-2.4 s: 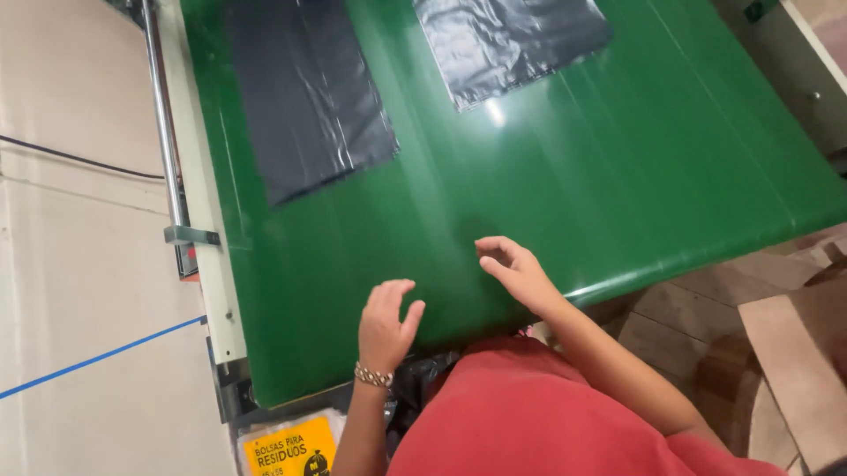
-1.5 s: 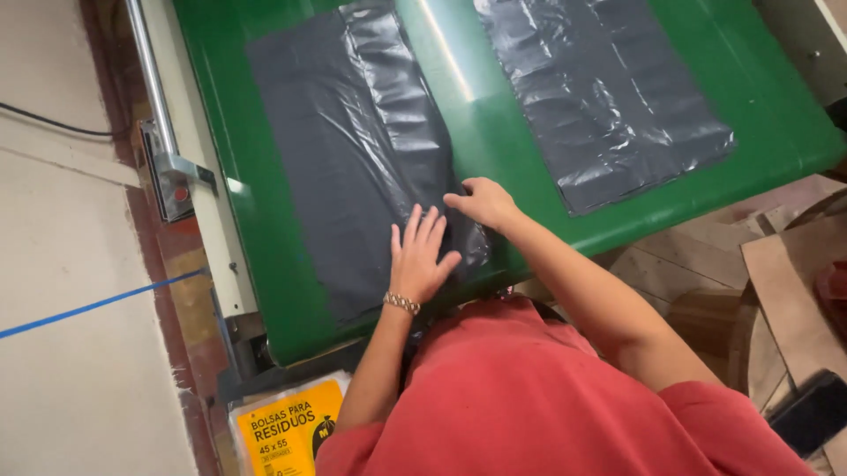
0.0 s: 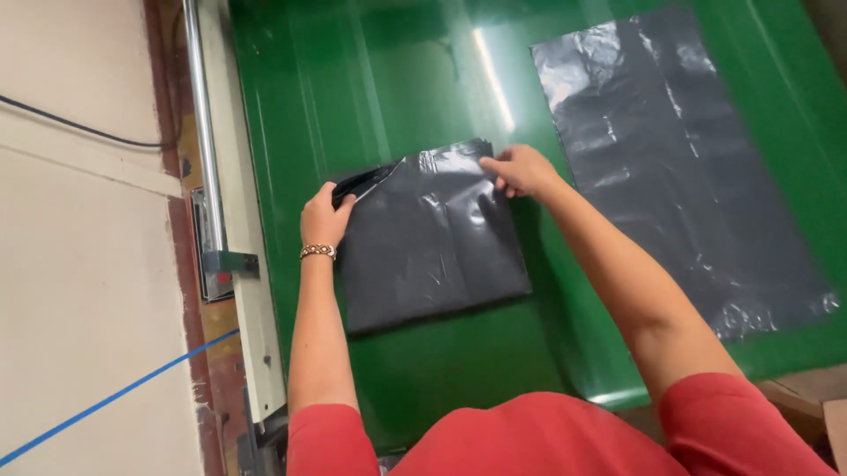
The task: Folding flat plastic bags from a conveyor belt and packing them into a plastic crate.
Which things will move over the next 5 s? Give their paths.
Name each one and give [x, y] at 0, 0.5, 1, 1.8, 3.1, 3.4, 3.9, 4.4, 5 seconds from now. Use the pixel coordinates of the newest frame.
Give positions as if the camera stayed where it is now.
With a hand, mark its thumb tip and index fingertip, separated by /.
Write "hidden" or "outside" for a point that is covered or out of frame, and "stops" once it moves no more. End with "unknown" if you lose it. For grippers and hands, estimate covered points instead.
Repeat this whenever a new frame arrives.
black plastic bag: [430, 238] [430, 241] [421, 281] [432, 282] [469, 296] [460, 297] stops
black plastic bag: [678, 178] [678, 178] [678, 178] [678, 178] [678, 178] [647, 185] [652, 179] [672, 230] [610, 202]
left hand: [352, 199]/[342, 196] [395, 214]/[390, 215] [313, 255]/[354, 252] [428, 322]/[404, 278] [459, 289]/[444, 278] [700, 331]/[704, 284] [726, 388]/[720, 322] [645, 347]/[637, 334] [574, 142]/[557, 129]
right hand: [483, 161]/[496, 160] [462, 174]/[471, 147] [491, 280]/[484, 278] [446, 286]/[457, 233] [675, 305]/[677, 296] [758, 279]/[829, 278] [783, 272]/[806, 248] outside/[827, 303] [699, 136]/[720, 120]

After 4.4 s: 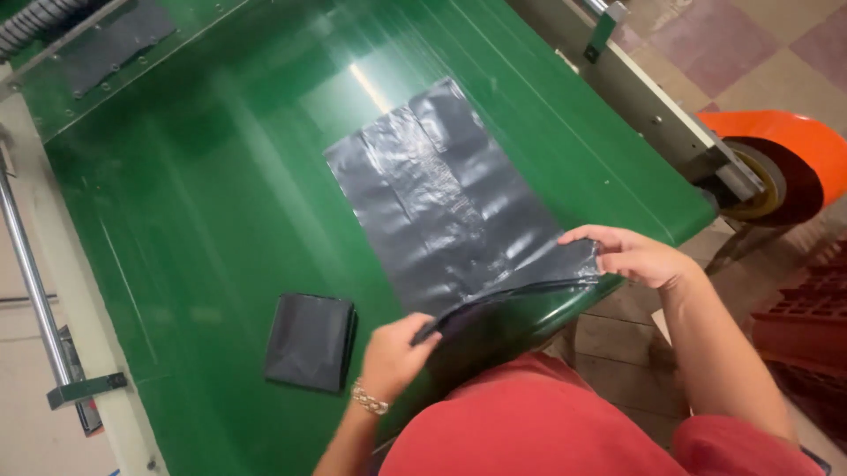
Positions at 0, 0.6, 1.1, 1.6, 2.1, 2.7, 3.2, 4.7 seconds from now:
black plastic bag: [450, 218] [440, 199] [435, 201] [443, 223] [445, 222] [452, 221] [482, 220] [330, 320]
left hand: [436, 331]/[432, 322] [361, 171]/[347, 164] [371, 187]/[395, 187] [349, 233]/[369, 229] [458, 231]/[437, 200] [443, 288]/[433, 287] [445, 212]/[438, 226] [297, 314]/[272, 311]
right hand: [593, 261]/[559, 241] [464, 128]/[477, 109] [449, 127]/[450, 112] [515, 207]/[505, 205] [416, 229]/[414, 193] [454, 286]/[431, 259] [499, 229]/[494, 230] [323, 349]/[340, 330]

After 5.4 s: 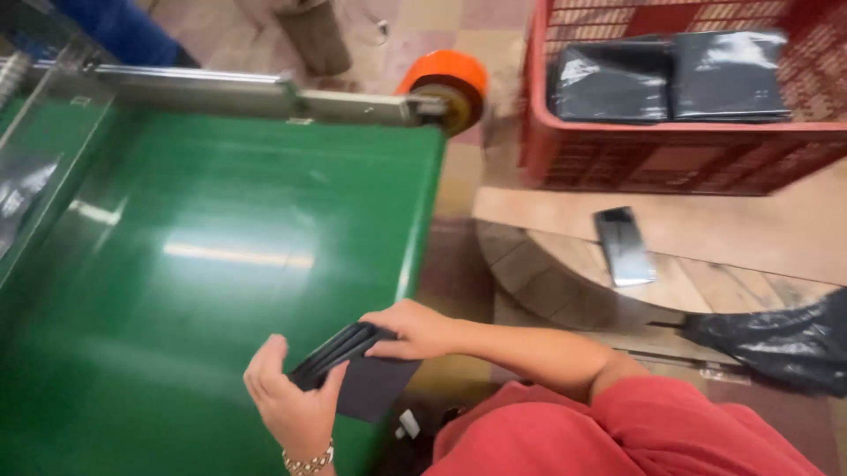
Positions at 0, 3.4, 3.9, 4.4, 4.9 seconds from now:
right hand: [369, 352]/[357, 336] [385, 449]/[386, 447] [361, 365]/[361, 365] [387, 266]/[383, 267] [378, 240]/[375, 233]

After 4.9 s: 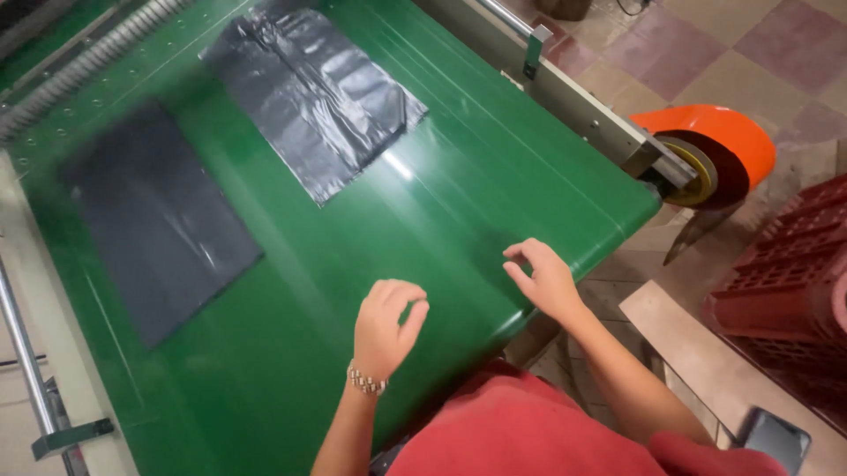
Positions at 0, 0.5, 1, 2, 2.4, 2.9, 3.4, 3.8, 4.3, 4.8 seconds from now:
black plastic bag: [318, 99] [387, 203] [393, 213] [378, 242] [396, 223] [395, 222] [390, 240] [411, 254] [420, 250] [430, 256]
left hand: [423, 298]/[423, 298] [454, 240]/[431, 209] [502, 349]/[484, 293] [400, 342]/[397, 338] [323, 210]/[319, 210] [380, 217]/[365, 209] [304, 259]/[347, 245] [353, 289]/[332, 281] [427, 284]/[391, 256] [430, 321]/[417, 321]
right hand: [506, 266]/[508, 256] [510, 227]/[535, 213] [518, 226]/[539, 216] [528, 222]/[513, 247] [433, 119]/[431, 165] [415, 173]/[413, 139] [456, 215]/[452, 214] [486, 238]/[475, 237] [408, 263]/[407, 220] [435, 320]/[418, 301]

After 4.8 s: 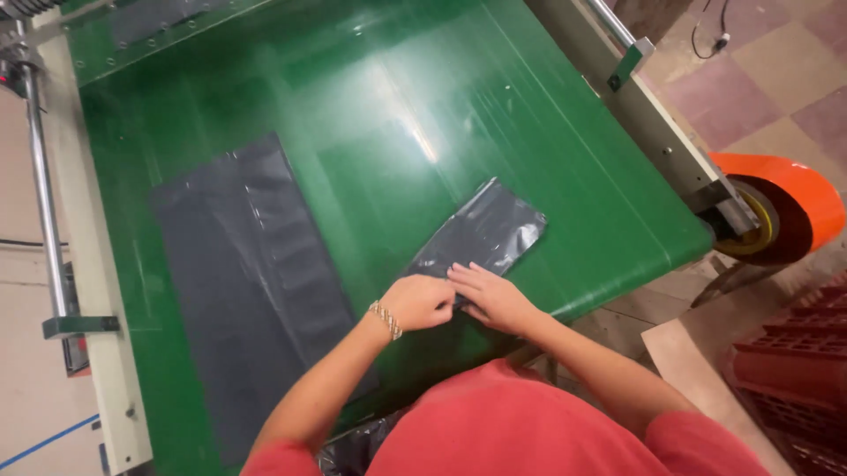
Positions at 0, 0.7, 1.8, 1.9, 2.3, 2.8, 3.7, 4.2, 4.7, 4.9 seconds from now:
black plastic bag: [474, 245] [497, 234] [488, 238] stops
black plastic bag: [258, 291] [258, 291] [268, 284] [267, 282] [288, 291] [307, 242] [303, 261] [296, 276] [297, 276] [301, 268]
left hand: [454, 308]/[441, 306] [466, 220]/[449, 224] [337, 385]/[320, 374] [329, 406]/[287, 380] [211, 457]/[208, 449] [181, 227]/[177, 225] [163, 261]/[216, 246] [204, 292]/[171, 279] [254, 333]/[228, 297] [234, 333]/[230, 330]
right hand: [461, 309]/[449, 286] [520, 251]/[522, 247] [346, 346]/[310, 348] [323, 352]/[311, 358] [361, 378]/[350, 369] [304, 198]/[306, 193] [294, 218]/[282, 210] [299, 298]/[303, 276] [285, 285]/[286, 240] [275, 308]/[256, 270]

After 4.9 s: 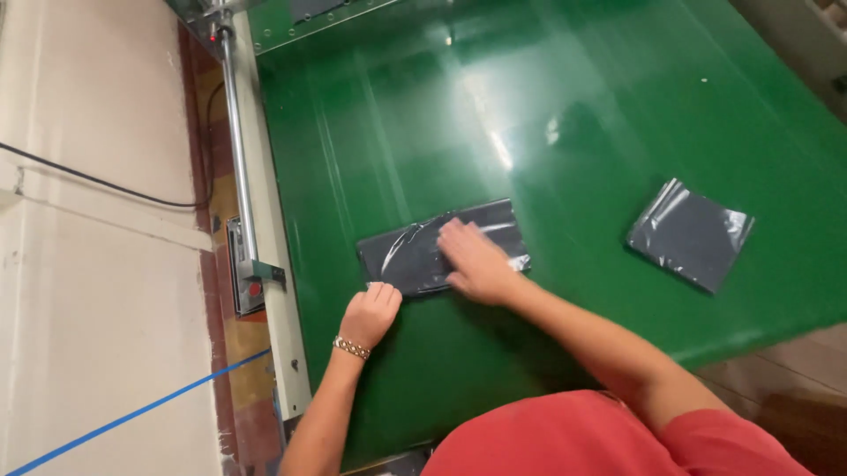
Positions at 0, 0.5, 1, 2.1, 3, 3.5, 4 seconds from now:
black plastic bag: [690, 235] [690, 235] [690, 235] hidden outside outside outside
black plastic bag: [441, 249] [468, 278] [478, 271] [684, 228] outside outside outside
left hand: [397, 300]/[393, 297] [413, 260]/[433, 273] [460, 253]/[442, 251] [669, 209]/[638, 199] outside outside outside/[768, 466]
right hand: [447, 280]/[438, 238] [491, 311]/[479, 307] [487, 286]/[483, 283] [710, 236]/[759, 210] outside outside outside

